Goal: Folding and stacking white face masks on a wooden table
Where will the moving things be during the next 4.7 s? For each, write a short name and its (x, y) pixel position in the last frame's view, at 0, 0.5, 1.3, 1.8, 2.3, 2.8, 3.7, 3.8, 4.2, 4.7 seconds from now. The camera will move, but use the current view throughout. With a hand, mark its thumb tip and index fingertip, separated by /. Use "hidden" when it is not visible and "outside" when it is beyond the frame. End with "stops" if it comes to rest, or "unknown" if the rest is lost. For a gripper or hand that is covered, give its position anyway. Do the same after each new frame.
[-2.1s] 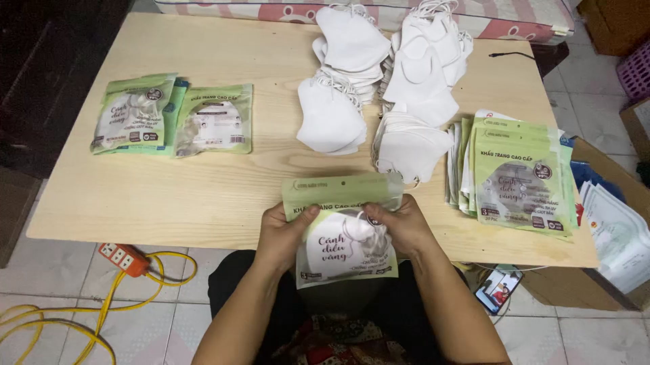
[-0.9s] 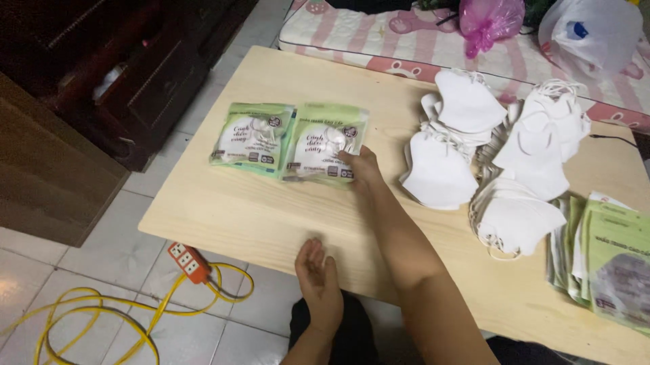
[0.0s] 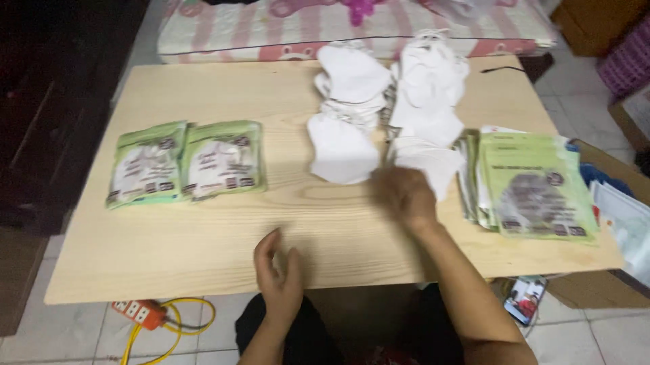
small stack of white masks: hidden hidden (336, 232) (335, 238) (334, 231) (331, 227) (337, 227) (336, 228) (329, 231) (323, 234)
white face mask: hidden hidden hidden (379, 175) (378, 177) (379, 187) (340, 225) (339, 226) (331, 228) (325, 233)
left hand: (295, 282)/(282, 266) (334, 219)/(333, 210) (314, 221)/(327, 214) (319, 223)/(323, 219) (315, 215)/(322, 208) (312, 214)/(317, 211) (305, 208)/(313, 208) (305, 209)/(313, 209) (307, 209)/(314, 206) (311, 208)/(318, 210)
right hand: (352, 197)/(352, 188) (377, 180)/(378, 177) (386, 175)/(389, 157) (389, 177)/(397, 155) (390, 176)/(395, 161) (399, 177)/(400, 171) (348, 208)/(350, 198) (346, 209)/(349, 200) (327, 219)/(328, 199) (324, 223)/(325, 217)

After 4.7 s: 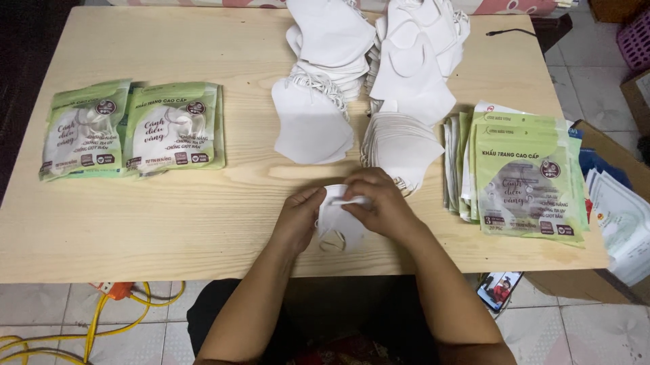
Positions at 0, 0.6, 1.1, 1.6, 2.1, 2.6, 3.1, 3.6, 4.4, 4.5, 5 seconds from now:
small stack of white masks: (340, 217) (353, 224) (357, 221) (351, 216) (347, 216) (350, 213) stops
white face mask: (342, 215) (355, 223) (360, 219) (354, 213) hidden hidden hidden hidden hidden hidden hidden
white face mask: hidden hidden hidden (397, 163) (357, 205) (352, 209) (356, 210) (355, 208) hidden hidden hidden
white face mask: hidden hidden hidden hidden hidden (398, 156) (398, 156) (397, 160) (356, 202) stops
left hand: (329, 188)/(335, 190) (333, 196)/(344, 201) (338, 198)/(344, 195) (327, 193)/(334, 190) (323, 187)/(332, 182) (330, 191)/(336, 185) (331, 192)/(337, 185) (331, 191)/(336, 186) (324, 186)/(330, 179) (328, 186)/(334, 179) (331, 191)/(336, 184)
right hand: (343, 206)/(345, 200) (349, 203)/(352, 188) (394, 161)/(404, 139) (410, 156)/(412, 149) (367, 187)/(367, 180) (363, 184)/(366, 175) (412, 166)/(431, 141) (422, 158)/(428, 151) (378, 187)/(380, 180) (373, 190)/(375, 184) (407, 165)/(423, 140)

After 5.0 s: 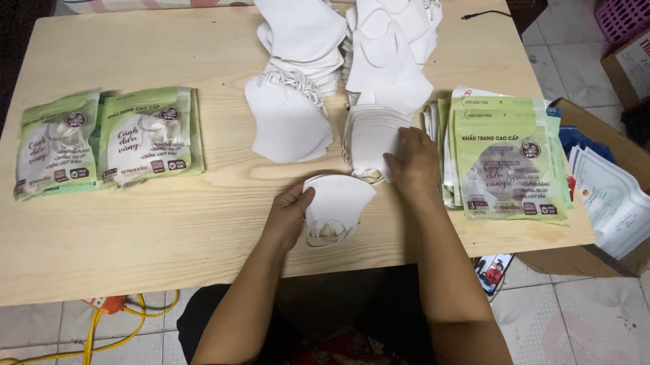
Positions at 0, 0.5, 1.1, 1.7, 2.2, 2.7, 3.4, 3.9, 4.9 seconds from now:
white face mask: (374, 147) (375, 150) (349, 191) (335, 199) (336, 200) (338, 201) hidden hidden hidden
white face mask: hidden hidden hidden (375, 149) (370, 157) (391, 143) (344, 204) (343, 206) hidden
white face mask: hidden hidden hidden hidden hidden hidden hidden (372, 156) (346, 203)
right hand: (388, 156)/(402, 130) (396, 146)/(401, 140) (366, 173)/(364, 167) (353, 177)/(352, 175) (376, 163)/(392, 137) (416, 140)/(420, 135) (370, 170)/(372, 156) (387, 149)/(394, 145) (356, 186)/(357, 181)

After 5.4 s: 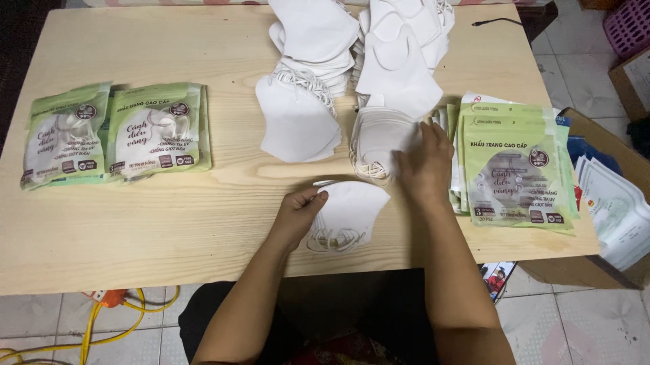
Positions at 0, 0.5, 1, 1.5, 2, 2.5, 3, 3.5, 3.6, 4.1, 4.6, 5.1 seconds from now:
small stack of white masks: (347, 213) (347, 213) (346, 213) (344, 212) (340, 211) (341, 209) (343, 207) (341, 210) (340, 211) (342, 212) (339, 213) (333, 216)
white face mask: (384, 144) (384, 145) (383, 144) (389, 146) (350, 191) (343, 202) (347, 199) (344, 204) (342, 204) (346, 208) (343, 209) hidden
white face mask: hidden hidden hidden hidden hidden hidden hidden hidden (384, 144) (384, 144) (364, 161) (354, 190)
left hand: (327, 192)/(335, 192) (325, 191)/(332, 194) (326, 192)/(333, 192) (323, 192)/(330, 191) (311, 181)/(323, 183) (318, 186)/(323, 185) (315, 181)/(326, 184) (321, 190)/(324, 186) (324, 191)/(326, 187) (323, 193)/(327, 190) (322, 192)/(324, 186) (311, 186)/(322, 181)
right hand: (400, 152)/(422, 123) (410, 149)/(420, 138) (413, 145)/(420, 134) (421, 143)/(425, 138) (378, 170)/(380, 166) (363, 188)/(368, 183) (368, 178)/(369, 176) (351, 185)/(355, 167) (349, 185)/(350, 174) (379, 152)/(384, 141) (385, 157)/(394, 149) (377, 171)/(380, 166)

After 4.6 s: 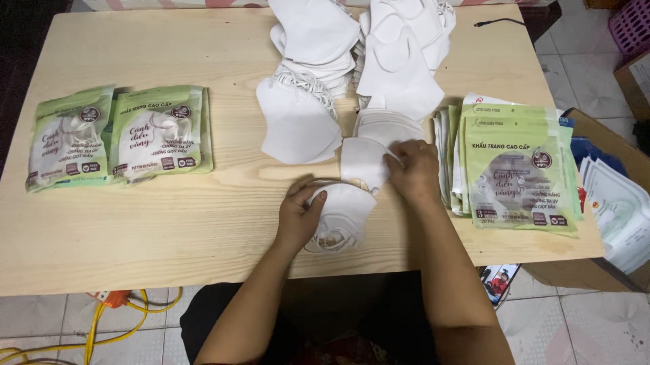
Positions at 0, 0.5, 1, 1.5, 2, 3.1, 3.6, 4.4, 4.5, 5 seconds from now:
white face mask: (366, 162) (355, 191) (337, 200) (345, 199) (343, 202) (342, 207) (345, 206) hidden hidden hidden
white face mask: hidden hidden hidden (379, 145) (379, 145) (379, 145) (379, 149) (345, 205) stops
left hand: (323, 193)/(325, 187) (312, 188)/(323, 182) (308, 182)/(319, 179) (311, 184)/(320, 176) (320, 189)/(325, 182) (322, 196)/(327, 188) (322, 195)/(327, 188) (318, 187)/(327, 181) (319, 187)/(328, 181) (322, 191)/(328, 186)
right hand: (387, 158)/(396, 150) (379, 172)/(381, 167) (353, 181)/(357, 179) (395, 147)/(415, 122) (396, 149)/(416, 128) (405, 152)/(420, 138) (397, 149)/(402, 140) (364, 194)/(365, 191) (363, 196)/(364, 193) (403, 150)/(429, 125)

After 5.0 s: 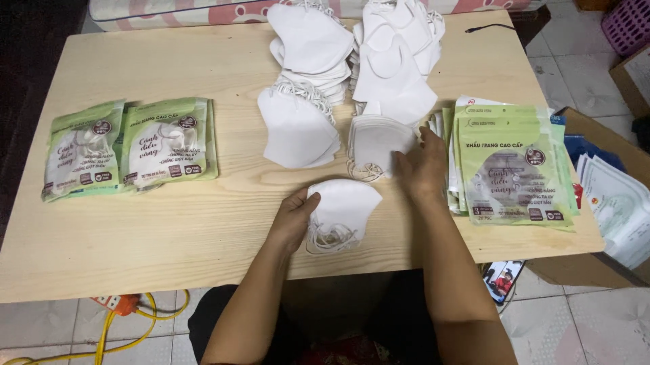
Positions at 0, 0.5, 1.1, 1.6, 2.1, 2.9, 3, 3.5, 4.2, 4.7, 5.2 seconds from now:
white face mask: (379, 146) (381, 151) (342, 200) (345, 207) (345, 209) hidden hidden hidden hidden hidden hidden
white face mask: hidden hidden hidden (376, 145) (376, 145) (346, 195) (342, 200) (345, 207) (343, 204) hidden hidden
white face mask: hidden hidden hidden hidden hidden hidden (377, 142) (377, 142) (391, 143) (346, 191) (339, 194)
left hand: (321, 193)/(327, 188) (320, 194)/(325, 189) (312, 187)/(321, 182) (320, 197)/(324, 189) (320, 203)/(332, 195) (316, 186)/(324, 192) (319, 189)/(326, 195) (321, 195)/(326, 197) (322, 193)/(325, 188) (307, 187)/(316, 182) (306, 190)/(314, 186)
right hand: (398, 151)/(422, 126) (410, 147)/(411, 141) (369, 183)/(365, 170) (393, 158)/(406, 140) (396, 157)/(421, 136) (373, 177)/(375, 172) (369, 181)/(371, 176) (391, 153)/(414, 128) (422, 140)/(428, 137) (374, 177)/(377, 172) (380, 160)/(390, 156)

